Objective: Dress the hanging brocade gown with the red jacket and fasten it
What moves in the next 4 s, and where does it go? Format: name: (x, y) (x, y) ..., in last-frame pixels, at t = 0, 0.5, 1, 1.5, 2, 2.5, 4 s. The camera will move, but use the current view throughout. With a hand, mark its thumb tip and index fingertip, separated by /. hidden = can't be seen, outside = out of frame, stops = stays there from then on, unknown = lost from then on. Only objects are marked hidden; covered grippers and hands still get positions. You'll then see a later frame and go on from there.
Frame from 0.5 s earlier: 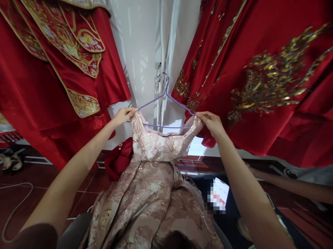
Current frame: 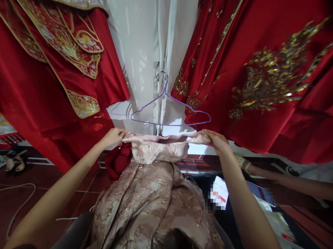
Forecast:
left hand: (128, 131)/(124, 138) (166, 131)/(167, 133) (154, 134)/(157, 136) (174, 134)/(173, 140) (127, 126)/(128, 130) (129, 116)/(132, 119) (126, 144)/(126, 143)
right hand: (204, 131)/(202, 131) (197, 136)/(196, 136) (202, 124)/(201, 122) (190, 108)/(190, 108) (191, 105)/(193, 106) (191, 105)/(193, 107) (189, 107)/(191, 109)

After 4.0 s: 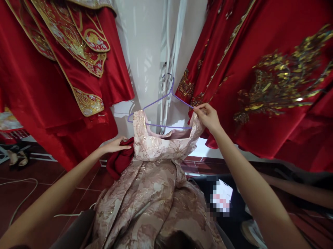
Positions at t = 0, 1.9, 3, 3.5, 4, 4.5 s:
red velvet jacket: (121, 159) (137, 136) (155, 126) (157, 130) (160, 130) (162, 133)
pink brocade gown: (155, 188) (154, 200) stops
purple wire hanger: (168, 110) (168, 112) (168, 109) (169, 93) stops
left hand: (130, 143)/(129, 142) (151, 107)/(149, 111) (151, 111)/(150, 110) (153, 113)/(151, 113) (156, 124)/(156, 122) (160, 132)/(157, 128)
right hand: (194, 108)/(197, 110) (164, 113)/(168, 112) (218, 120)/(217, 113) (177, 127)/(179, 127) (176, 124)/(176, 125) (166, 132)/(166, 127)

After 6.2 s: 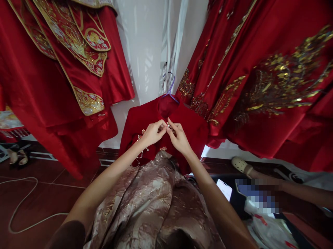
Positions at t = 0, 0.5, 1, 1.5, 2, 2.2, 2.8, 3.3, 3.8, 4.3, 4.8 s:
left hand: (167, 130)/(167, 130) (162, 130)/(165, 131) (160, 131)/(166, 133) (158, 149)/(159, 146) (160, 150)/(162, 150) (151, 143)/(150, 139) (146, 138)/(145, 134) (146, 137)/(145, 134) (143, 145)/(143, 142) (147, 150)/(148, 147) (149, 150)/(147, 146)
right hand: (169, 130)/(168, 119) (172, 149)/(174, 135) (191, 142)/(187, 136) (169, 150)/(167, 146) (162, 151)/(162, 147) (163, 150)/(163, 148) (152, 135)/(153, 134) (148, 134)/(148, 132) (156, 149)/(153, 147) (154, 160)/(157, 158) (153, 146)/(158, 147)

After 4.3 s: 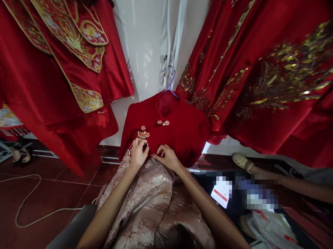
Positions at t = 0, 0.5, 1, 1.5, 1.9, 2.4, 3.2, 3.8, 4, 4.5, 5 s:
left hand: (147, 147)/(148, 144) (149, 147)/(148, 143) (148, 146)/(147, 143) (148, 146)/(148, 143) (147, 147)/(148, 145) (148, 147)/(148, 145) (146, 148)/(146, 144) (149, 146)/(149, 144) (149, 147)/(149, 146) (154, 149)/(153, 149) (147, 131)/(148, 133)
right hand: (154, 156)/(158, 154) (154, 143)/(159, 144) (150, 144)/(155, 145) (150, 142)/(153, 143) (150, 143)/(153, 145) (150, 144)/(153, 146) (164, 147)/(163, 145) (152, 157)/(151, 146) (152, 156)/(150, 147) (155, 153)/(155, 149) (165, 148)/(167, 145)

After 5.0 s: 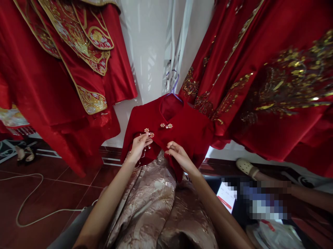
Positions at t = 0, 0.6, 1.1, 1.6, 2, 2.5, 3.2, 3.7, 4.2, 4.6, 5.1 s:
red velvet jacket: (168, 134) (168, 134) (171, 133) (172, 135) (172, 136) (171, 115) (121, 159) (125, 157) stops
pink brocade gown: (158, 204) (158, 204) (158, 204) (158, 204) (158, 204) (158, 204) (156, 188) (158, 187) (157, 190) (158, 195) (156, 196)
purple wire hanger: (173, 92) (173, 92) (173, 92) (173, 92) (173, 92) (173, 92) (171, 108) (173, 108) stops
left hand: (149, 134)/(150, 135) (160, 131)/(160, 134) (171, 130)/(169, 128) (171, 129)/(170, 129) (170, 123)/(170, 122) (139, 111)/(137, 93) (127, 143)/(129, 139) (144, 109)/(144, 112) (130, 125)/(131, 127) (167, 127)/(168, 131) (160, 133)/(161, 134)
right hand: (167, 151)/(169, 149) (168, 156)/(172, 153) (178, 157)/(184, 155) (181, 153)/(183, 152) (180, 122)/(178, 116) (176, 119)/(193, 118) (201, 114)/(206, 122) (207, 115)/(205, 115) (215, 132)/(214, 132) (211, 136)/(209, 136) (218, 126)/(217, 125)

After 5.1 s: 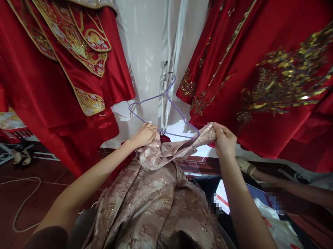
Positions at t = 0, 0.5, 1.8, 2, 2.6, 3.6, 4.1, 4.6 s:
red velvet jacket: (124, 160) (124, 160) (124, 160) (121, 157) (126, 128) (135, 132) (133, 131) (142, 125)
pink brocade gown: (155, 196) (155, 193) (154, 187) stops
left hand: (158, 134)/(160, 134) (166, 128)/(169, 131) (131, 122)/(129, 117) (132, 147)/(131, 138) (138, 96)/(136, 99) (148, 108)/(145, 108) stops
right hand: (215, 125)/(214, 124) (198, 111)/(198, 111) (196, 111)/(197, 112) (196, 111)/(198, 112) (197, 110)/(199, 113) (165, 125)/(164, 120) (165, 130)/(168, 132) (184, 116)/(184, 111)

